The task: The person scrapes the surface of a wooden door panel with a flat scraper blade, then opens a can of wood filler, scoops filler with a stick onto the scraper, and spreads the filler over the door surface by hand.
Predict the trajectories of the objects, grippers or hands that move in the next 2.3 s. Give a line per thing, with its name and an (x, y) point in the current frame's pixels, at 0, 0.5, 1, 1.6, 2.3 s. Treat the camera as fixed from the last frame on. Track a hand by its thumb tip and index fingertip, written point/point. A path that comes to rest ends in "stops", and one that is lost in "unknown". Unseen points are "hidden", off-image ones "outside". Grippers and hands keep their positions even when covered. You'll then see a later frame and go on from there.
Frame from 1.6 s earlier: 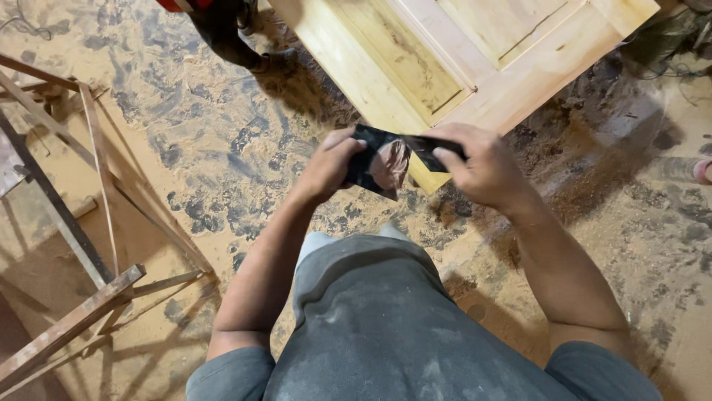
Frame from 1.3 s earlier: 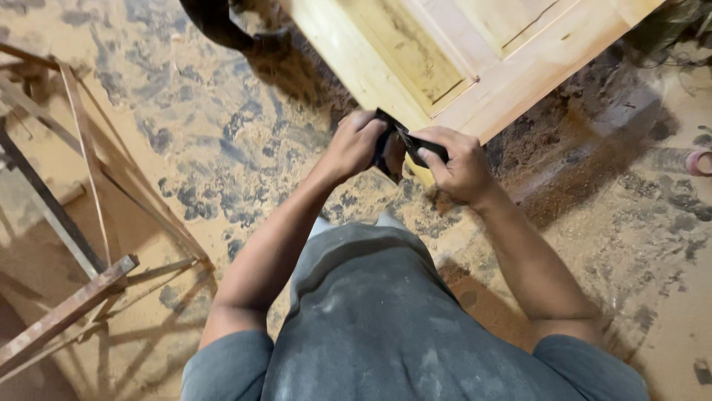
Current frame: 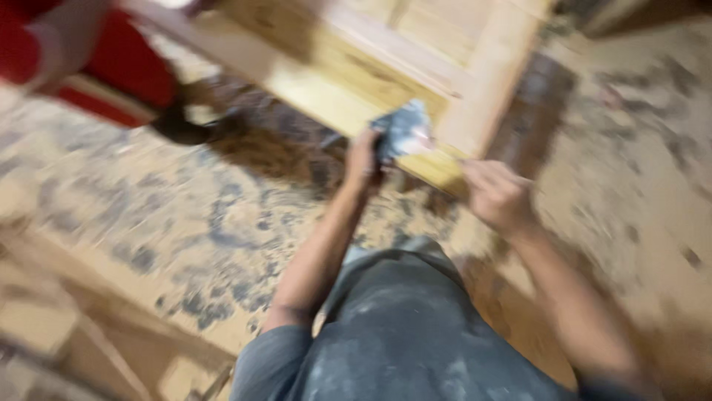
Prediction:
wide metal scraper with pink filler: (400, 130) (417, 129) (438, 125) (378, 141) (398, 138)
small black scraper blade: (461, 163) (491, 154) (488, 148) (447, 152) (474, 180)
left hand: (378, 129)/(390, 130) (395, 124)/(401, 114) (423, 124)/(427, 120) (362, 140)/(363, 132) (382, 134)/(389, 130)
right hand: (477, 177)/(466, 170) (501, 150)/(489, 144) (501, 145)/(482, 142) (456, 159)/(448, 153) (471, 187)/(465, 171)

